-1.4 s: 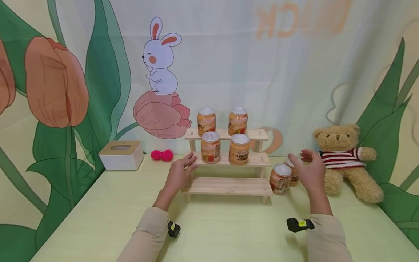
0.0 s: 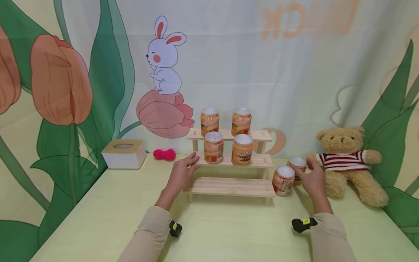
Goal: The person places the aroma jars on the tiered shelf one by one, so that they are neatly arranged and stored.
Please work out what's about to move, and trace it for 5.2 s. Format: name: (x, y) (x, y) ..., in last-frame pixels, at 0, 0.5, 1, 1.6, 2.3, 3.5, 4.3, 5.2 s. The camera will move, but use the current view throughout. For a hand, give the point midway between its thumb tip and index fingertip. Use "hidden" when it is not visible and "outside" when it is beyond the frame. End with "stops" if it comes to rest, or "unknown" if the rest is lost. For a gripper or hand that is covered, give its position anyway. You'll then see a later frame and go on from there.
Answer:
orange aroma jar with white lid: (297, 170) (297, 171) (299, 170) (307, 162) (302, 157) (248, 175) (225, 179) (217, 177)
right hand: (291, 159) (289, 160) (292, 159) (301, 150) (296, 145) (243, 165) (223, 169) (216, 167)

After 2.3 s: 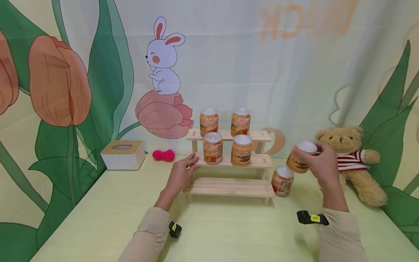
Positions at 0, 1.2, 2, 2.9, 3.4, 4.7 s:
orange aroma jar with white lid: (301, 157) (247, 176) (225, 180) (216, 177) stops
right hand: (295, 145) (242, 166) (223, 170) (216, 167) (214, 167) (242, 147)

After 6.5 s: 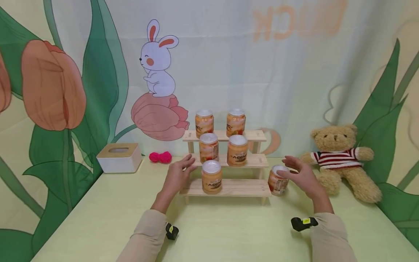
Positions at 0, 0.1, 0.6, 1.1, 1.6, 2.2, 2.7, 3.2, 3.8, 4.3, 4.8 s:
orange aroma jar with white lid: (278, 180) (278, 180) (278, 180) (279, 180) (279, 180) (287, 172) (293, 165) (278, 171) (255, 176) (242, 180) (238, 180)
right hand: (276, 160) (275, 162) (273, 167) (271, 169) (271, 169) (281, 159) (288, 151) (270, 158) (248, 163) (235, 169) (232, 170)

